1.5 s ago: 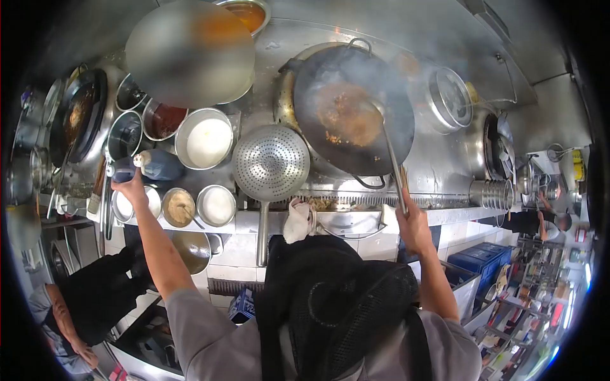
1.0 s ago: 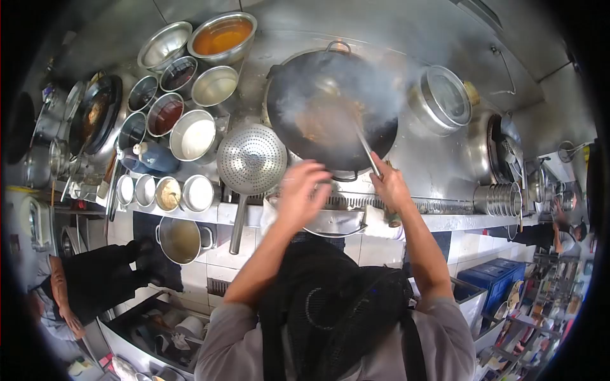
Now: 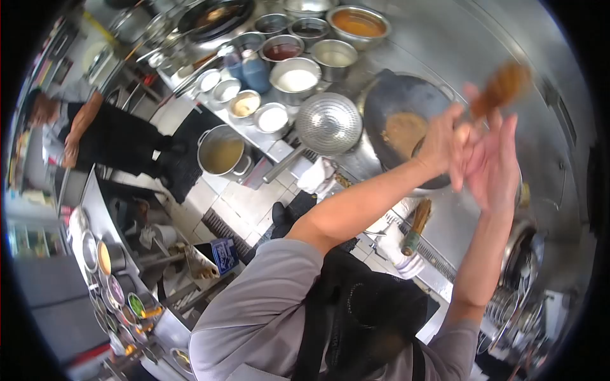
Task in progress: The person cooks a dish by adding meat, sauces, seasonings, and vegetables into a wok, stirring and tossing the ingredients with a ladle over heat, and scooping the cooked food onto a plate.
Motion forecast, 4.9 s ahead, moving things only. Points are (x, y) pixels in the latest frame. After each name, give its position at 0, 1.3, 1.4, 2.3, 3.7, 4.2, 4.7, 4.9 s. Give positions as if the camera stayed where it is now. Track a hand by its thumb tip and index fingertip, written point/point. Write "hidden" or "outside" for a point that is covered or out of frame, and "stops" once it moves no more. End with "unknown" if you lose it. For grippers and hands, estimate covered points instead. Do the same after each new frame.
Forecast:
long steel ladle with wooden handle: (457, 122) (148, 137) (148, 136) (162, 124) (155, 139) (147, 127) (144, 116) (142, 106)
small metal spoon: hidden (262, 107) (264, 109) (292, 124) (242, 93) (245, 96) (240, 96) hidden
left hand: (483, 152)/(475, 113) (124, 135)/(132, 144) (124, 134)/(132, 143) (138, 118)/(146, 128) (124, 140)/(134, 147) (119, 129)/(130, 136) (113, 119)/(125, 124) (116, 106)/(128, 113)
right hand: (505, 120)/(461, 113) (245, 94)/(251, 98) (249, 94)/(254, 99) (278, 105)/(282, 109) (228, 82)/(232, 83) (237, 82)/(238, 85) (230, 88)/(236, 88) (181, 119)/(185, 119)

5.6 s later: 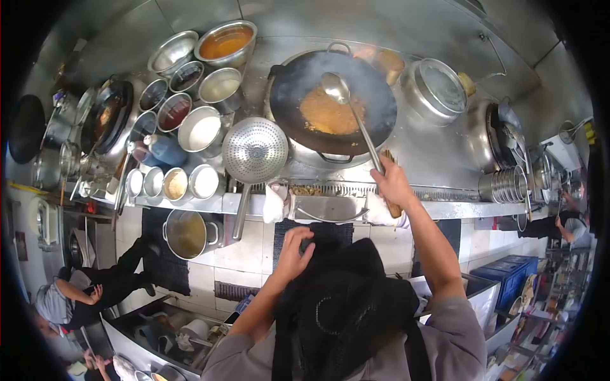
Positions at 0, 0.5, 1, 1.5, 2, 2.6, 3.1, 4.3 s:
long steel ladle with wooden handle: (365, 138) (354, 140) (359, 147) (373, 142) (373, 131) (334, 103) (265, 108) (271, 115)
left hand: (311, 245)/(308, 233) (284, 231)/(281, 224) (292, 223)/(290, 216) (355, 188)/(354, 160) (326, 188)/(316, 169) (207, 136)/(202, 129) (210, 135)/(205, 129) (204, 99)/(202, 102)
right hand: (373, 172)/(376, 163) (383, 148)/(360, 152) (367, 173)/(366, 167) (389, 162)/(381, 158) (413, 156)/(400, 142) (355, 153)/(356, 132) (290, 149)/(293, 129) (303, 143)/(295, 133)

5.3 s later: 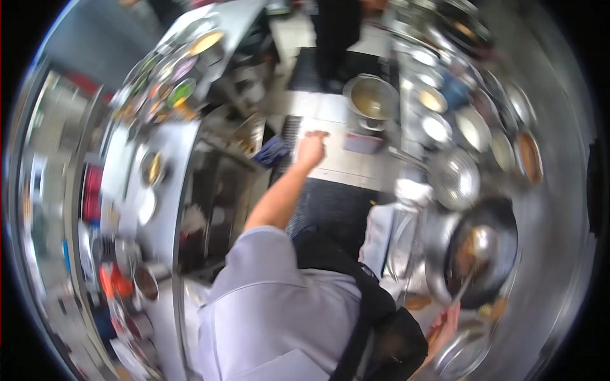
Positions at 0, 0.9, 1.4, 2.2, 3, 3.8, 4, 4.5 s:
long steel ladle with wooden handle: (465, 284) (462, 287) (468, 294) (466, 296) (473, 287) (461, 329) (474, 322) (479, 293)
steel ingredient bowl: (152, 169) (162, 169) (366, 176) (466, 257) (498, 259) (537, 257) (530, 266) (457, 166)
left hand: (320, 143)/(327, 135) (159, 175)/(164, 181) (323, 178)/(324, 160) (417, 237)/(424, 220) (455, 232)/(460, 220) (518, 231)/(523, 233) (509, 244)/(514, 247) (415, 156)/(409, 144)
right hand: (453, 309)/(459, 302) (450, 299)/(460, 297) (456, 313)/(462, 306) (451, 310)/(458, 304) (451, 308)/(458, 301) (427, 367)/(444, 353) (440, 361)/(457, 348) (458, 308)/(470, 303)

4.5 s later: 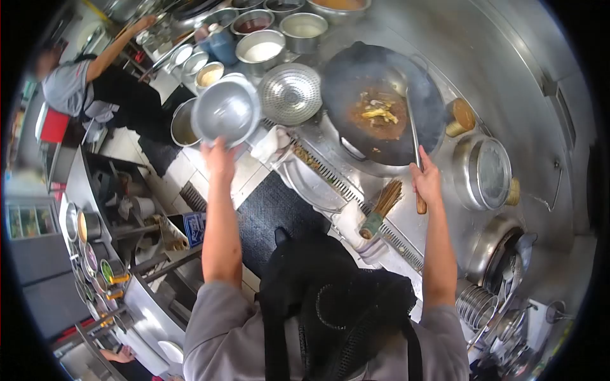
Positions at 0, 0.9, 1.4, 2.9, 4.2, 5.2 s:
long steel ladle with wooden handle: (415, 136) (409, 174) (405, 143) (398, 151) (410, 210) (430, 157)
black wok: (381, 105) (381, 105) (381, 105) (382, 107) (376, 126) (384, 108)
white cloth: (272, 147) (272, 147) (279, 144) (344, 152) (348, 173) (353, 157)
steel ingredient bowl: (226, 113) (142, 329) hidden hidden hidden hidden
left hand: (222, 137)/(213, 134) (176, 259)/(177, 257) (280, 151)/(270, 132) (356, 145)/(359, 144) (357, 165)/(361, 169) (361, 153)/(363, 152)
right hand: (412, 171)/(419, 152) (403, 208)/(415, 194) (402, 169)/(408, 159) (404, 218)/(413, 190) (426, 262)/(428, 237) (414, 230)/(433, 210)

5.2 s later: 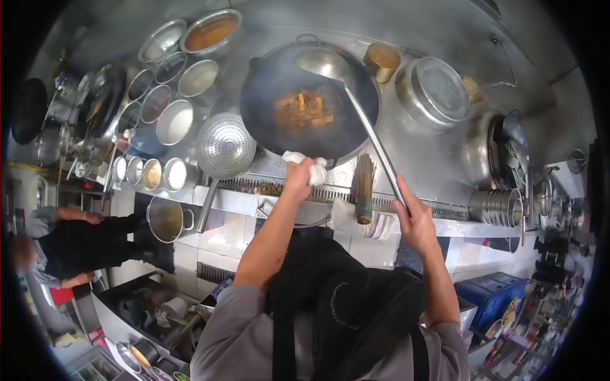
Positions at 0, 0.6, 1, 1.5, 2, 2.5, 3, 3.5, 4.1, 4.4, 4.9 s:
long steel ladle with wooden handle: (370, 131) (246, 54) (219, 48) (242, 82) (225, 107) (251, 112) (327, 112) (381, 151) (346, 128) (374, 167) (382, 194)
black wok: (310, 103) (308, 100) (308, 100) (308, 100) (308, 100) (308, 100) (308, 100) (308, 100) (310, 99) (309, 108) (311, 131)
white cloth: (309, 168) (299, 168) (246, 194) (241, 199) (241, 199) (241, 199) (246, 194) (274, 181) (308, 168) (308, 183) (312, 224)
left hand: (313, 160)/(315, 158) (297, 155)/(298, 155) (246, 204)/(239, 186) (175, 119)/(174, 117) (183, 119)/(183, 121) (170, 95)/(170, 87) (251, 204)/(237, 191) (260, 165)/(277, 162) (317, 156)/(317, 156) (312, 170)/(313, 168) (317, 210)/(316, 198)
right hand: (395, 203)/(401, 176) (268, 88)/(269, 67) (233, 77)/(239, 62) (254, 125)/(262, 105) (238, 145)/(246, 127) (280, 150)/(282, 138) (349, 151)/(347, 130) (427, 190)/(414, 165) (374, 180)/(373, 159) (412, 214)/(409, 192) (425, 223)/(414, 204)

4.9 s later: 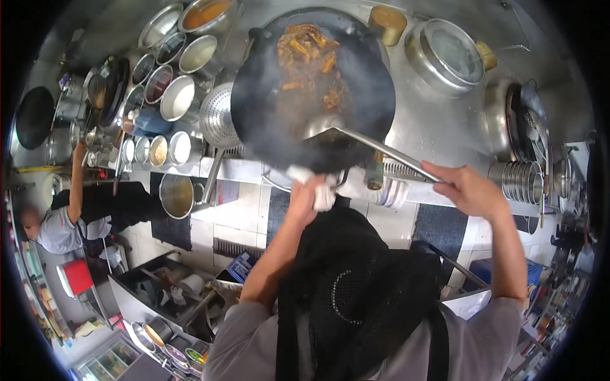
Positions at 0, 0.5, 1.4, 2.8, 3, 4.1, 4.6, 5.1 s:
long steel ladle with wooden handle: (386, 150) (363, 103) (205, 17) (356, 125) (365, 137) (313, 147) (305, 142) (292, 123)
black wok: (314, 93) (314, 72) (311, 62) (314, 91) (312, 94) (306, 89) (303, 93) (324, 83)
white cloth: (315, 188) (313, 143) (305, 127) (309, 177) (303, 158) (282, 179) (275, 154) (272, 162)
left hand: (320, 172)/(318, 160) (318, 138)/(317, 129) (311, 116)/(311, 112) (310, 165)/(310, 158) (304, 143)/(310, 145) (285, 169)/(280, 154) (274, 137)/(281, 136) (279, 163)/(266, 146)
right hand: (437, 184)/(423, 162) (408, 174)/(407, 145) (219, 21)/(219, 14) (399, 165)/(393, 141) (421, 179)/(409, 153) (332, 162)/(321, 163) (316, 178)/(319, 179) (320, 165)/(302, 148)

